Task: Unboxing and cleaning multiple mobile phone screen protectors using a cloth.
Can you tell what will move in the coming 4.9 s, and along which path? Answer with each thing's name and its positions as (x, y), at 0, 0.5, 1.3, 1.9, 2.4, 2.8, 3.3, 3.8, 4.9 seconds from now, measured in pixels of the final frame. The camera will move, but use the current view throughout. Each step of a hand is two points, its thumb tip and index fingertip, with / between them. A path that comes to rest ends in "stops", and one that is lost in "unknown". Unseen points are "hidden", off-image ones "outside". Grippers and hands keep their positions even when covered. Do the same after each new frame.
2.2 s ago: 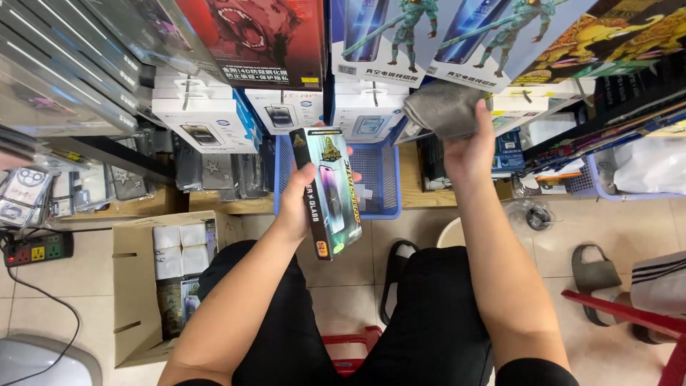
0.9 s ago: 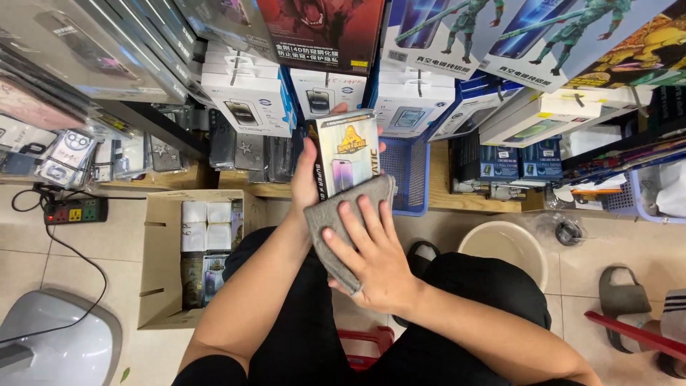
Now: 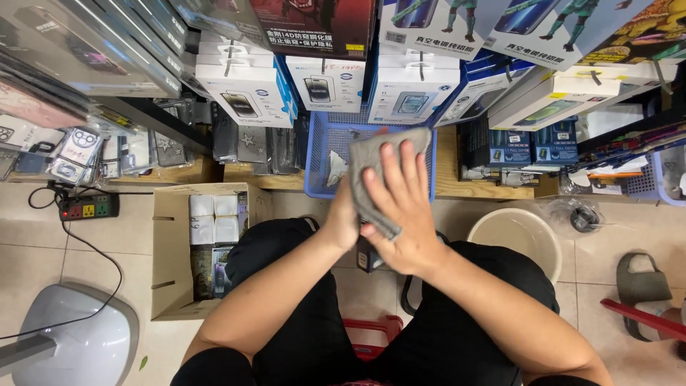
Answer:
shiny screen protector box: (370, 220) (391, 204) (346, 163) (381, 178) (330, 153) (380, 219) (410, 212) (394, 229) (416, 229)
gray cleaning cloth: (386, 177) (447, 151) (353, 220) (383, 201) (356, 223) (392, 192) (446, 189) (428, 219) (447, 206)
left hand: (365, 150)/(394, 132) (372, 145)/(408, 151) (309, 121)/(360, 121) (353, 139)/(394, 145) (283, 130)/(336, 110) (370, 173)/(404, 163) (410, 250)/(422, 171) (414, 256)/(431, 186) (415, 254)/(434, 194)
right hand: (360, 235)/(363, 173) (456, 147)/(428, 129) (334, 268)/(323, 219) (363, 243)/(363, 190) (345, 254)/(329, 218) (392, 214)/(393, 164) (477, 241)/(434, 174) (450, 298)/(405, 240) (483, 244)/(425, 194)

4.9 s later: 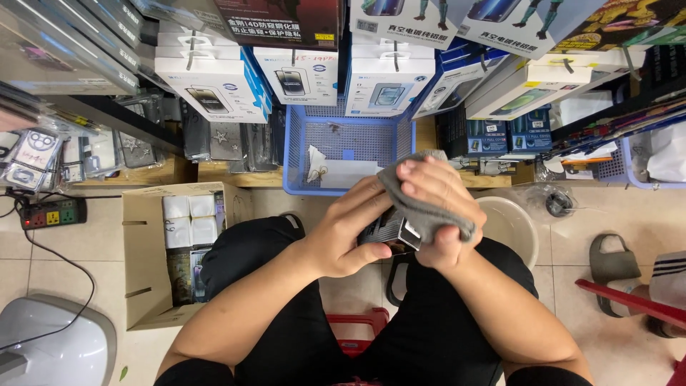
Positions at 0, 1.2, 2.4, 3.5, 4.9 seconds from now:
shiny screen protector box: (392, 227) (313, 160) (363, 202) (375, 202) (353, 156)
gray cleaning cloth: (422, 202) (345, 254) (407, 168) (419, 147) (353, 202)
left hand: (392, 253)/(409, 190) (276, 123)/(315, 121) (335, 166)/(350, 142) (337, 171)/(366, 151) (321, 143)/(375, 143)
right hand: (459, 240)/(400, 190) (360, 309)/(333, 255) (395, 206)/(405, 131) (415, 181)/(424, 111) (328, 258)/(317, 206)

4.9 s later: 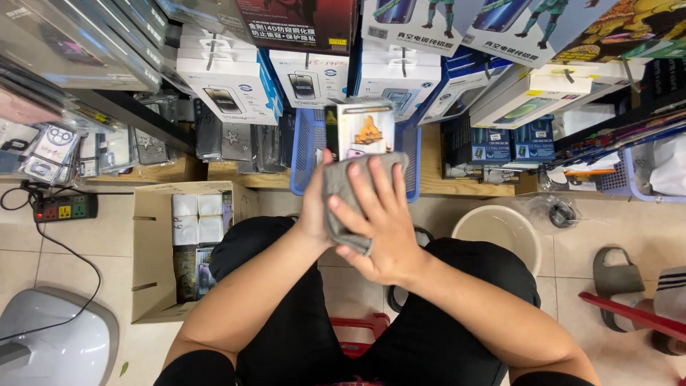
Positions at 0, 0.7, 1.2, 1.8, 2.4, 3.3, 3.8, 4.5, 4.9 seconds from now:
shiny screen protector box: (362, 155) (354, 158) (336, 177) (358, 200) (360, 225) (360, 214) (323, 167) (316, 175) (294, 169)
gray cleaning cloth: (361, 198) (359, 202) (412, 192) (365, 246) (384, 205) (385, 184) (353, 252) (345, 210) (338, 222)
left hand: (332, 142)/(383, 144) (326, 140)/(360, 135) (327, 163)/(318, 103) (350, 159)/(357, 137) (365, 168)/(364, 142) (358, 155)/(352, 134) (288, 127)/(297, 116) (282, 152)/(317, 152) (248, 149)/(285, 139)
right hand: (335, 252)/(327, 200) (343, 244)/(338, 194) (460, 187)/(436, 175) (383, 317)/(345, 252) (398, 262)/(368, 195) (406, 218)/(373, 163) (393, 305)/(343, 246) (307, 263)/(302, 217) (323, 256)/(324, 211)

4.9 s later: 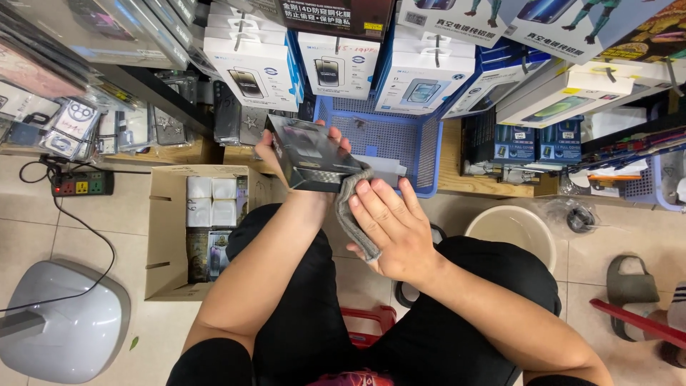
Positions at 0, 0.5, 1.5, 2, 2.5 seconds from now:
shiny screen protector box: (316, 157) (326, 161) (355, 191) (364, 217) (363, 144)
gray cleaning cloth: (362, 212) (369, 208) (398, 194) (418, 186) (376, 204)
left hand: (272, 133)/(309, 126) (299, 140)/(327, 137) (364, 241)/(293, 181) (356, 258)/(310, 183) (340, 124)/(368, 111)
right hand: (345, 246)/(349, 200) (339, 243)/(341, 204) (431, 170)/(382, 160) (412, 173)/(383, 172) (355, 242)/(355, 214)

